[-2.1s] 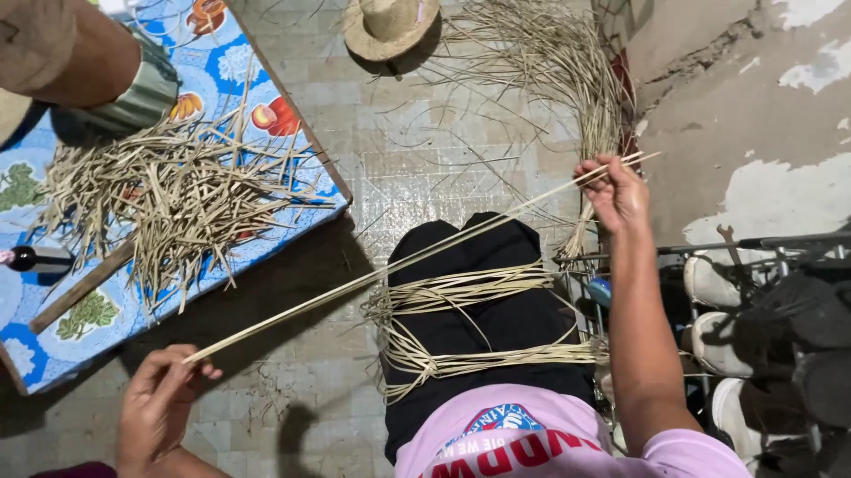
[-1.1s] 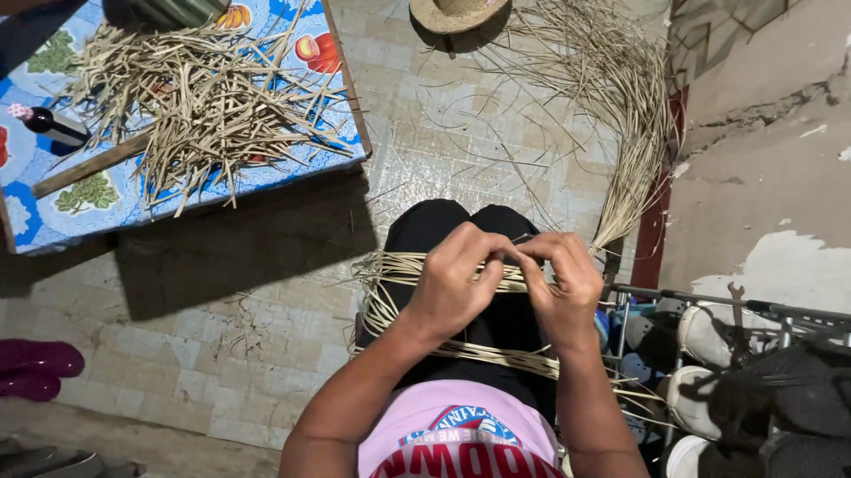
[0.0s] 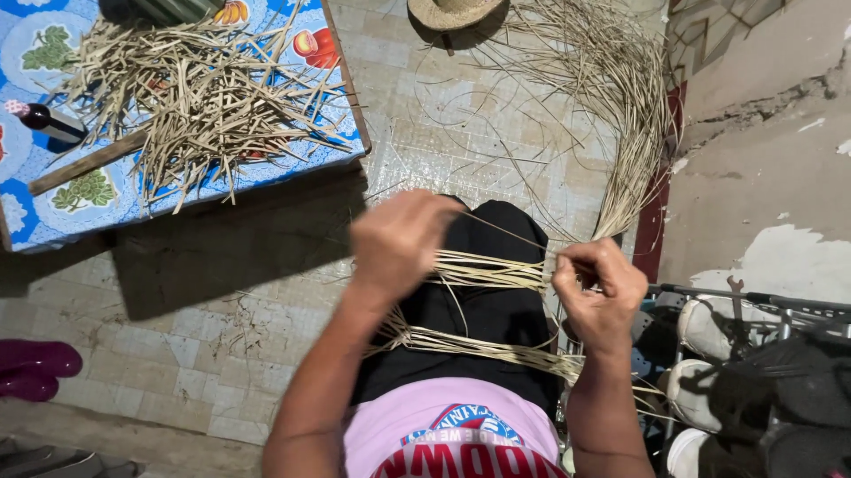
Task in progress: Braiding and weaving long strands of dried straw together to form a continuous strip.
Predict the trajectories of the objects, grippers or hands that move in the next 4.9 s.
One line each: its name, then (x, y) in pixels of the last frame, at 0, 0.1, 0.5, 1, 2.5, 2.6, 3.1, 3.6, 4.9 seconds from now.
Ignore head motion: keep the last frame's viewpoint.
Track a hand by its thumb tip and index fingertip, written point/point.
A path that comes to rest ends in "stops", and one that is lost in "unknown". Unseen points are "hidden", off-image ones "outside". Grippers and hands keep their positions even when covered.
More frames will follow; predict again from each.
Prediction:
long single straw strand: (499, 228) (444, 214) (324, 236) (248, 284) (368, 272) (369, 273) (404, 264) (418, 248) (352, 265)
left hand: (448, 209)/(453, 208) (361, 201)/(369, 197) (133, 267)/(139, 263) (61, 370)/(69, 372) (254, 272)/(253, 265) (248, 274)/(247, 267) (233, 279)/(231, 273) (218, 286)/(211, 279) (296, 279)/(298, 275)
right hand: (560, 255)/(557, 256) (572, 246)/(568, 246) (555, 216)/(555, 213) (454, 220)/(449, 222) (553, 250)/(543, 245) (580, 231)/(574, 228) (635, 201)/(631, 195) (656, 181)/(652, 175) (448, 244)/(451, 244)

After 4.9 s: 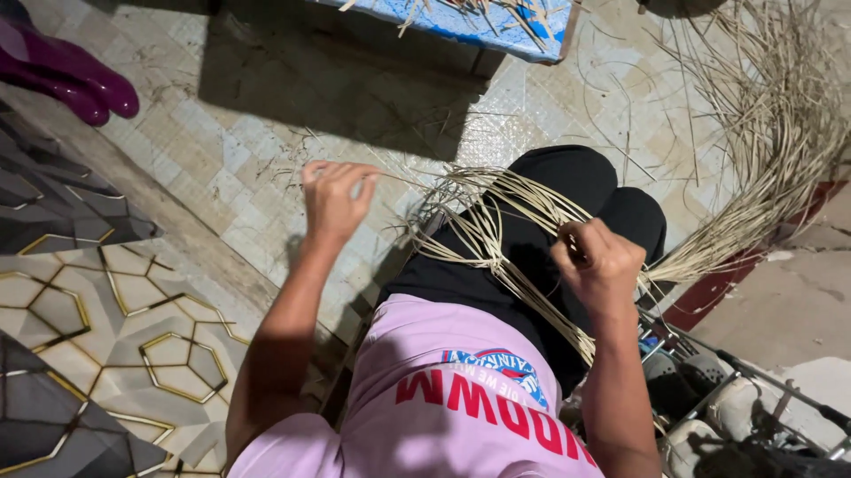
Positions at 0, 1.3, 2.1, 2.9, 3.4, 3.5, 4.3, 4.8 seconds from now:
long single straw strand: (445, 197) (480, 242) (494, 244) (494, 246) (495, 240) (496, 241) (529, 250) (504, 250)
partly braided straw bundle: (497, 263) (499, 249) (493, 243) (492, 245) (491, 237) (493, 238) (495, 247) (497, 252)
left hand: (373, 177)/(379, 175) (428, 219)/(434, 208) (482, 248)/(487, 244) (483, 249)/(486, 245) (481, 247)/(481, 247) (480, 247)/(482, 247) (482, 251)/(487, 247) (487, 251)/(488, 251)
right hand: (559, 232)/(563, 233) (512, 252)/(510, 251) (501, 249)/(499, 248) (501, 249)/(502, 246) (493, 228)/(500, 227) (496, 242)/(502, 239) (502, 266)/(507, 262) (505, 250)/(513, 244)

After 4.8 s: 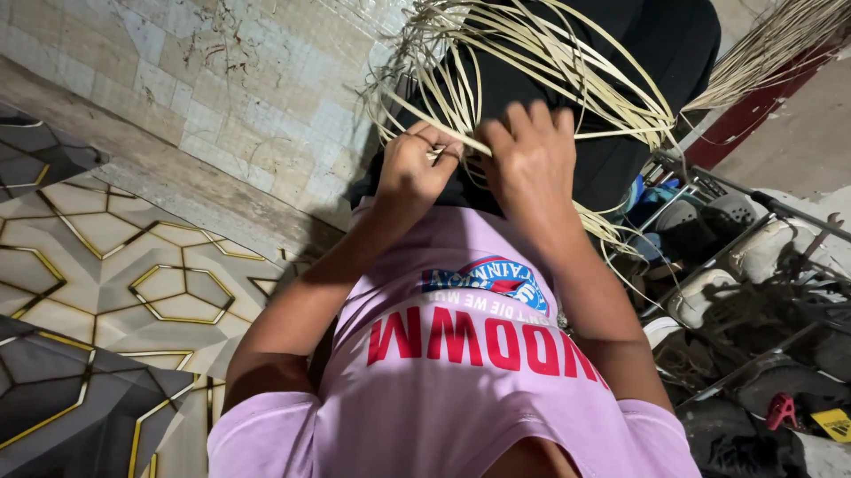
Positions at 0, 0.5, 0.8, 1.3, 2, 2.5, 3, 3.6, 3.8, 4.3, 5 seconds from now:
long single straw strand: (479, 146) (494, 155) (496, 145) (493, 159) (528, 152) (497, 135) (486, 138) (474, 142) (473, 142) (474, 135) (467, 130)
partly braided straw bundle: (469, 151) (470, 144) (472, 143) (477, 145) (473, 145) (469, 148) (476, 148) (478, 146) (477, 142) (478, 132) (472, 127)
left hand: (458, 151)/(460, 151) (460, 146)/(464, 145) (456, 147)/(461, 147) (467, 149)/(463, 150) (457, 144)/(461, 145) (370, 45)/(373, 41) unknown
right hand: (480, 146)/(488, 138) (481, 151)/(480, 148) (491, 153)/(493, 143) (473, 180)/(479, 176) (469, 180)/(490, 147) (487, 173)/(496, 164) (495, 172)/(504, 168) (490, 160)/(505, 155) (470, 155)/(504, 156) (480, 142)/(499, 144) (474, 139)/(487, 123)

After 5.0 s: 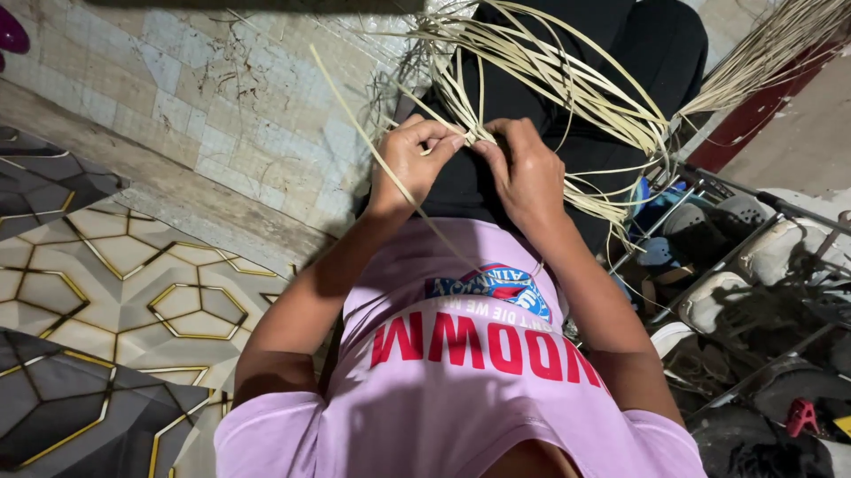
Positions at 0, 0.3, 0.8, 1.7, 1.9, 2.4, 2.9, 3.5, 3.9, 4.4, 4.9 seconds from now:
long single straw strand: (469, 138) (469, 143) (469, 141) (472, 136) (474, 135) (473, 133) (464, 129) (467, 159) (467, 172) (497, 154) (487, 134)
right hand: (476, 147)/(489, 132) (475, 145)/(475, 136) (475, 140)/(472, 148) (473, 140)/(483, 139) (479, 140)/(484, 143) (479, 138)/(481, 143) (459, 127)/(467, 122) (467, 168)/(469, 163) (461, 180)/(470, 178) (481, 163)/(488, 160) (487, 117)/(495, 114)

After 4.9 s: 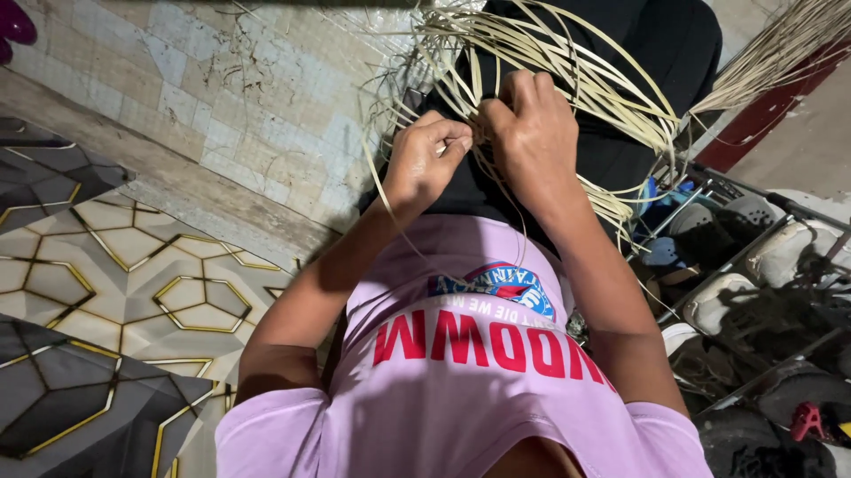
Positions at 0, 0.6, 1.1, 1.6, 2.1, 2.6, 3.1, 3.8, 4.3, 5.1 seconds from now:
long single straw strand: (485, 133) (499, 117) (499, 112) (499, 113) hidden hidden hidden hidden hidden hidden
partly braided straw bundle: (479, 135) (479, 131) (473, 125) (474, 126) (463, 152) (479, 150) (477, 140) (482, 137) (464, 117) (481, 143)
left hand: (466, 144)/(469, 138) (466, 136)/(473, 134) (465, 132)/(469, 132) (462, 132)/(468, 129) (454, 93)/(416, 47) outside (462, 145)/(459, 134) (466, 127)/(464, 123) (454, 109)/(453, 109) (477, 142)/(470, 137)
right hand: (484, 115)/(492, 112) (483, 147)/(494, 142) (570, 157)/(530, 177) (474, 168)/(490, 135) (486, 181)/(484, 165) (479, 166)/(494, 164) (485, 161)/(493, 155) (498, 179)/(501, 158) (631, 245)/(632, 207) (464, 176)/(489, 138)

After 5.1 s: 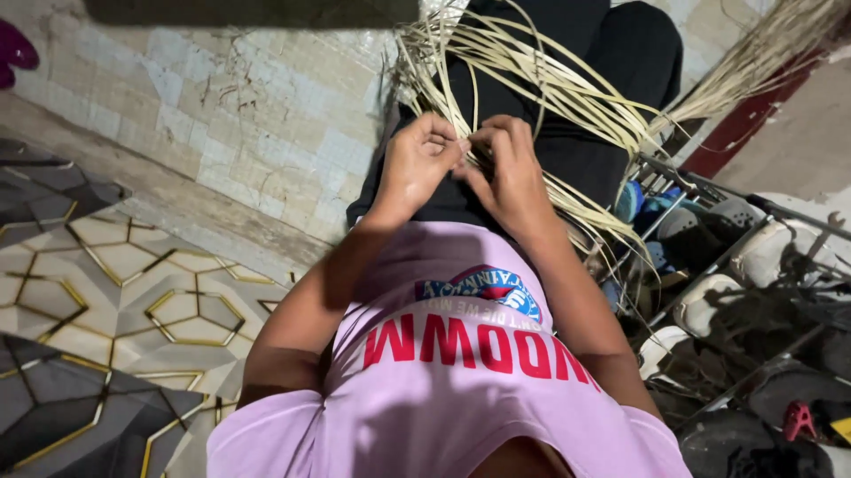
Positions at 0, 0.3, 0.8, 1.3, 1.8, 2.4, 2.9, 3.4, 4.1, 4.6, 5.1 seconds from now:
partly braided straw bundle: (467, 146) (465, 141) (468, 142) (462, 138) (460, 133) (459, 134) (459, 139) (458, 133) stops
left hand: (463, 147)/(457, 142) (445, 129)/(443, 132) (452, 138)/(454, 138) (446, 125)/(453, 132) (447, 131)/(451, 127) (445, 130)/(447, 127) (439, 138)/(448, 135) (439, 138)/(451, 132) (436, 141)/(449, 128) (441, 136)/(444, 138) (441, 133)/(444, 138)
right hand: (450, 178)/(474, 140) (460, 153)/(472, 151) (465, 150)/(472, 152) (466, 145)/(468, 143) (468, 150)/(457, 140) (472, 149)/(456, 141) (463, 150)/(460, 144) (471, 131)/(478, 135) (455, 138)/(463, 134) (464, 125)/(474, 127) (464, 136)/(475, 135)

